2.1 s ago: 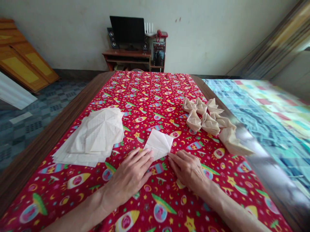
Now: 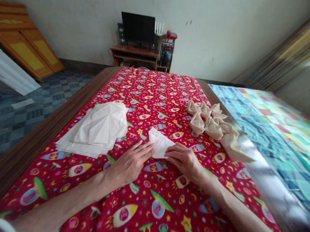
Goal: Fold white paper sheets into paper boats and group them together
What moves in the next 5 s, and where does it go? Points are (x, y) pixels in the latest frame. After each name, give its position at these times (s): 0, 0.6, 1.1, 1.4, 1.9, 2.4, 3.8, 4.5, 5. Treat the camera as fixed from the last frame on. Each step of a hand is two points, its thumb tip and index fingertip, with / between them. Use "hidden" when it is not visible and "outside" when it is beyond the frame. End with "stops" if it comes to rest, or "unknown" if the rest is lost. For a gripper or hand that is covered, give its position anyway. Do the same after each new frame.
left hand: (140, 160)/(157, 150) (144, 160)/(158, 153) (146, 161)/(159, 153) (146, 160)/(159, 153) (145, 162)/(160, 154) (156, 154)/(158, 155) (158, 145)/(158, 136) (154, 141)/(154, 144) (148, 151)/(162, 144)
right hand: (168, 157)/(165, 158) (164, 147)/(167, 151) (163, 146)/(167, 151) (167, 146)/(164, 142) (166, 172)/(163, 153) (174, 158)/(171, 158) (172, 146)/(173, 149) (175, 144)/(171, 146) (179, 155)/(171, 150)

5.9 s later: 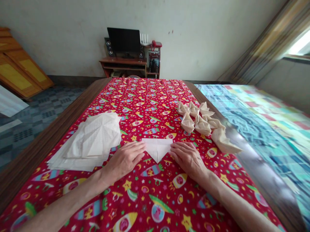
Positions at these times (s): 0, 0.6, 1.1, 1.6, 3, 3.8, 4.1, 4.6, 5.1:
folded white paper sheet: (157, 148) (158, 147) (158, 136) (156, 145) (159, 142) (158, 141) (157, 140) (156, 141) (154, 140)
left hand: (144, 153)/(148, 149) (151, 148)/(148, 142) (149, 135)/(147, 138) (144, 150)/(147, 149) (150, 150)/(161, 146) (148, 154)/(162, 147) (152, 158)/(162, 147) (141, 156)/(148, 146) (148, 146)/(153, 139)
right hand: (172, 152)/(170, 151) (166, 148)/(166, 135) (168, 135)/(169, 138) (167, 150)/(166, 151) (168, 143)/(172, 147) (169, 141)/(172, 144) (166, 155)/(159, 146) (169, 157)/(164, 147) (160, 147)/(160, 149)

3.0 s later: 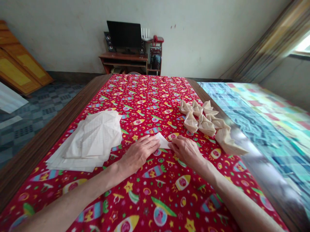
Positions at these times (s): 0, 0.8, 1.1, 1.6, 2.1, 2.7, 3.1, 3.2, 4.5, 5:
folded white paper sheet: (160, 142) (160, 141) (159, 140) (157, 141) (156, 140) (154, 133) (152, 136) (155, 140) (156, 147) (158, 146)
left hand: (152, 151)/(163, 147) (149, 155)/(164, 147) (154, 158)/(164, 148) (142, 157)/(150, 146) (149, 146)/(154, 139) (152, 139)/(142, 120) (153, 140)/(158, 129) (152, 140)/(158, 131) (149, 147)/(156, 142) (153, 152)/(156, 150)
right hand: (170, 144)/(174, 147) (171, 141)/(174, 144) (168, 156)/(160, 147) (171, 158)/(166, 147) (162, 148)/(162, 150) (162, 139)/(162, 141) (157, 142)/(158, 137) (160, 139)/(159, 132) (164, 146)/(161, 144) (166, 150)/(160, 146)

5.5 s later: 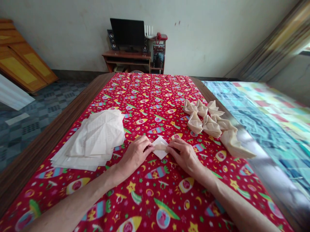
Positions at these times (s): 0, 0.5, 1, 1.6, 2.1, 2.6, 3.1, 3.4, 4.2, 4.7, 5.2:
folded white paper sheet: (160, 147) (161, 147) (161, 147) (161, 147) (161, 147) (161, 147) (163, 147) (161, 148) (161, 147) (166, 138) (159, 148)
left hand: (154, 148)/(152, 149) (153, 146)/(150, 148) (153, 146)/(152, 148) (155, 145)/(151, 147) (157, 145)/(151, 144) (154, 143)/(152, 134) (155, 150)/(165, 145) (147, 154)/(162, 146) (155, 143)/(151, 148) (158, 137)/(157, 125) (155, 142)/(160, 132)
right hand: (168, 148)/(167, 152) (169, 146)/(169, 150) (171, 147)/(170, 150) (170, 145)/(171, 149) (166, 145)/(171, 148) (165, 145)/(170, 147) (168, 143)/(170, 145) (171, 155)/(159, 150) (169, 152)/(164, 146) (171, 135)/(170, 139) (166, 145)/(166, 143)

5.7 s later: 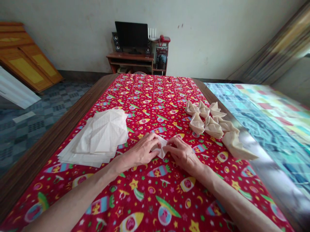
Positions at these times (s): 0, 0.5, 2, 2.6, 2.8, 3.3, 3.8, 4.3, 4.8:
folded white paper sheet: (161, 147) (161, 146) (159, 142) (158, 143) (158, 142) (157, 143) (161, 142) (158, 142) (158, 141)
left hand: (158, 151)/(161, 149) (157, 148)/(160, 143) (155, 149)/(156, 149) (153, 145)/(149, 149) (152, 145)/(149, 148) (148, 144)/(152, 131) (156, 157)/(163, 146) (150, 149)/(152, 144) (154, 149)/(152, 136)
right hand: (169, 150)/(163, 150) (170, 156)/(161, 153) (165, 147)/(163, 148) (165, 143)/(166, 145) (165, 142)/(167, 145) (164, 143)/(168, 145) (169, 142)/(171, 144) (166, 146)/(161, 139) (165, 146)/(165, 146)

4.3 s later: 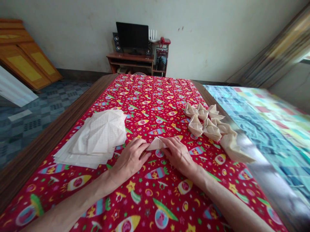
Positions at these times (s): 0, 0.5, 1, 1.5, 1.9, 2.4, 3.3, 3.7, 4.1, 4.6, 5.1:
left hand: (148, 151)/(151, 145) (152, 151)/(151, 138) (155, 146)/(153, 149) (157, 147)/(157, 136) (154, 146)/(158, 138) (152, 148)/(162, 140) (151, 145)/(157, 143) (153, 150)/(157, 148) (153, 148)/(153, 151) (153, 145)/(150, 150) (154, 146)/(149, 148)
right hand: (164, 148)/(160, 141) (164, 147)/(164, 148) (161, 148)/(164, 156) (158, 152)/(153, 142) (159, 151)/(153, 143) (158, 152)/(154, 146) (163, 147)/(161, 147) (165, 150)/(160, 148) (164, 149)/(162, 151) (163, 146)/(165, 150) (164, 146)/(167, 151)

